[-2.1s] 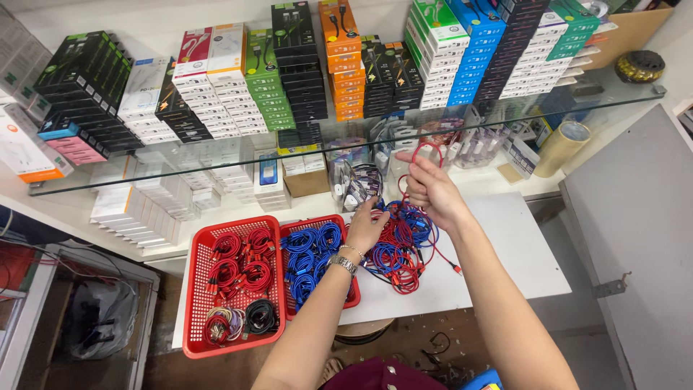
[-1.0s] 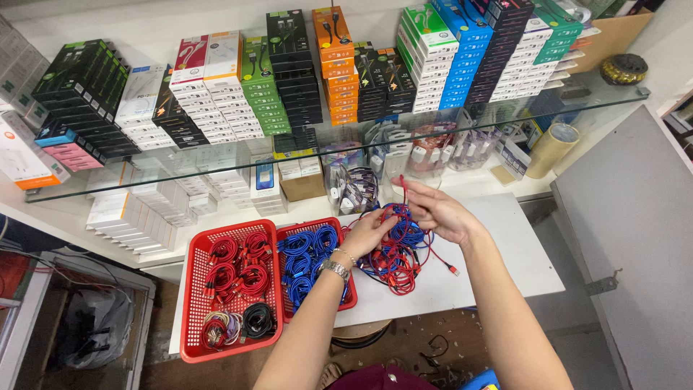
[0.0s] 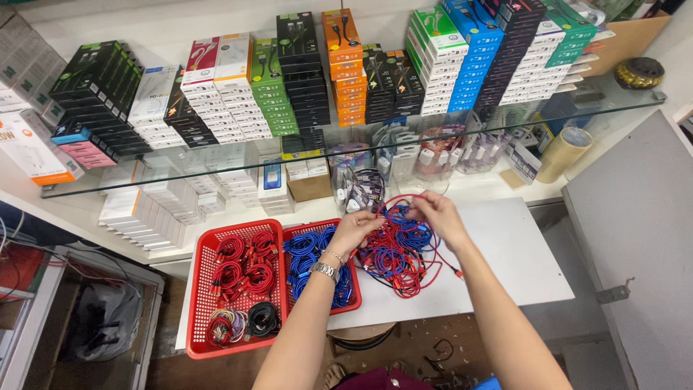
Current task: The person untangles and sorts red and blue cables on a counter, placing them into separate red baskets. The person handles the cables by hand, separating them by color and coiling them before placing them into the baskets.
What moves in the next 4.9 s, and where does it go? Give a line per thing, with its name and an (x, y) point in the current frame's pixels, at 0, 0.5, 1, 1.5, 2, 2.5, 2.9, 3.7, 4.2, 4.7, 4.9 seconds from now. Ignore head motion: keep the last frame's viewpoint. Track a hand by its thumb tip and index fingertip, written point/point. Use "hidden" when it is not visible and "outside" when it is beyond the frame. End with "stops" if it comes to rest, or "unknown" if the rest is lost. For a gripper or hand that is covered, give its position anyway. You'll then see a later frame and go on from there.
red braided charging cable: (396, 204) (392, 206) (392, 210) (390, 221) (379, 219) (394, 209) (400, 208) (385, 210) (413, 211) (429, 243) (421, 210)
left hand: (380, 220)/(382, 223) (328, 200)/(329, 201) (383, 214)/(382, 214) (358, 191)/(372, 192) (359, 187)/(371, 185) (371, 205)/(384, 223) (395, 209)/(407, 214) (375, 197)/(382, 194) (386, 200)/(400, 203) (422, 223)/(427, 230) (374, 180)/(385, 184)
right hand: (413, 201)/(409, 205) (463, 215)/(460, 224) (405, 211)/(398, 213) (404, 240)/(401, 244) (384, 242)/(377, 244) (421, 223)/(407, 225) (415, 222)/(406, 227) (406, 238)/(396, 243) (435, 219)/(425, 218) (422, 236)/(417, 231) (431, 244)/(423, 253)

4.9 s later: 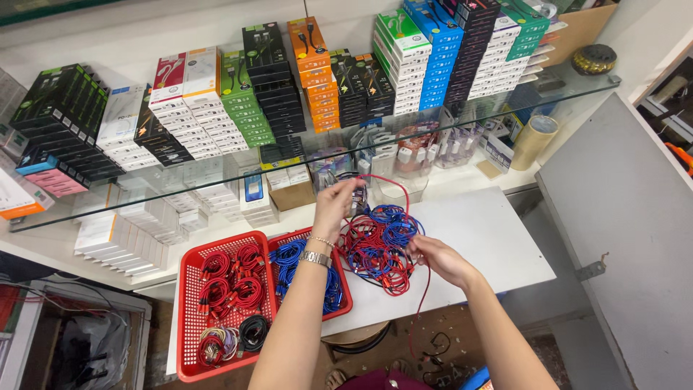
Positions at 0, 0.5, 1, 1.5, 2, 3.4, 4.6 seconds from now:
red braided charging cable: (403, 206) (410, 210) (389, 214) (381, 209) (374, 213) (366, 219) (388, 223)
left hand: (354, 180)/(365, 183) (378, 210)/(383, 219) (371, 215)/(376, 226) (364, 215)/(372, 229) (360, 213)/(375, 222) (362, 195)/(371, 201) (380, 220)/(387, 244)
right hand: (415, 239)/(409, 247) (436, 207)/(428, 214) (400, 213)/(395, 211) (393, 204)/(389, 204) (381, 214)/(376, 209) (374, 258)/(368, 263) (415, 205)/(413, 216)

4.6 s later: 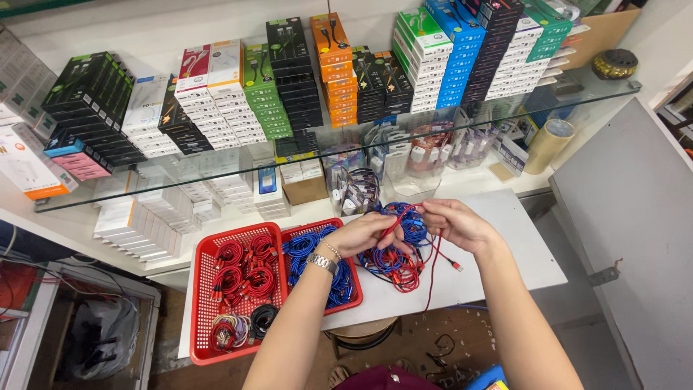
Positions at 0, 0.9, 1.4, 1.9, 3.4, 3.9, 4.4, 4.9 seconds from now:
red braided charging cable: (401, 219) (407, 222) (384, 219) (402, 221) (402, 210) stops
left hand: (393, 216)/(399, 239) (399, 215)/(401, 240) (381, 185)/(391, 199) (391, 201)/(397, 219) (391, 204)/(398, 205) (395, 207)/(399, 210) (401, 208)/(404, 209) (399, 212)/(393, 201)
right hand: (427, 202)/(425, 213) (440, 208)/(431, 215) (395, 251)/(387, 261) (427, 220)/(419, 221) (422, 214)/(417, 210) (427, 212)/(410, 211) (413, 219)/(404, 217) (415, 207)/(411, 198)

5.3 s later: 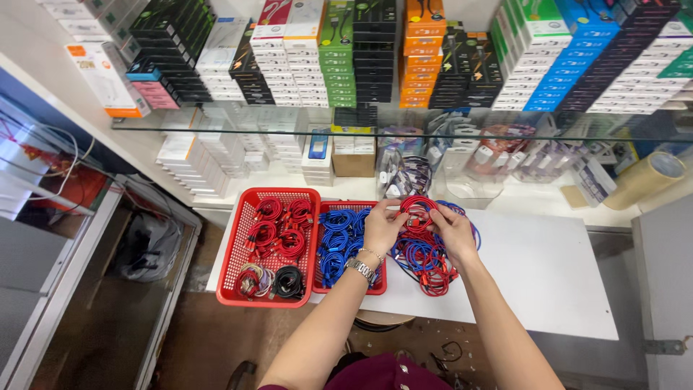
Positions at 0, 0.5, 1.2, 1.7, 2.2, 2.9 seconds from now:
red braided charging cable: (418, 212) (336, 214) (267, 201) (267, 200) (274, 205) (274, 205)
left hand: (406, 214)/(401, 203) (319, 215)/(318, 210) (252, 204)/(251, 200) (252, 199)/(251, 197) (310, 190)/(309, 186) (406, 211)/(407, 210)
right hand: (432, 212)/(425, 207) (351, 208)/(345, 209) (280, 194)/(282, 190) (278, 199)/(279, 187) (317, 191)/(317, 186) (451, 231)/(457, 207)

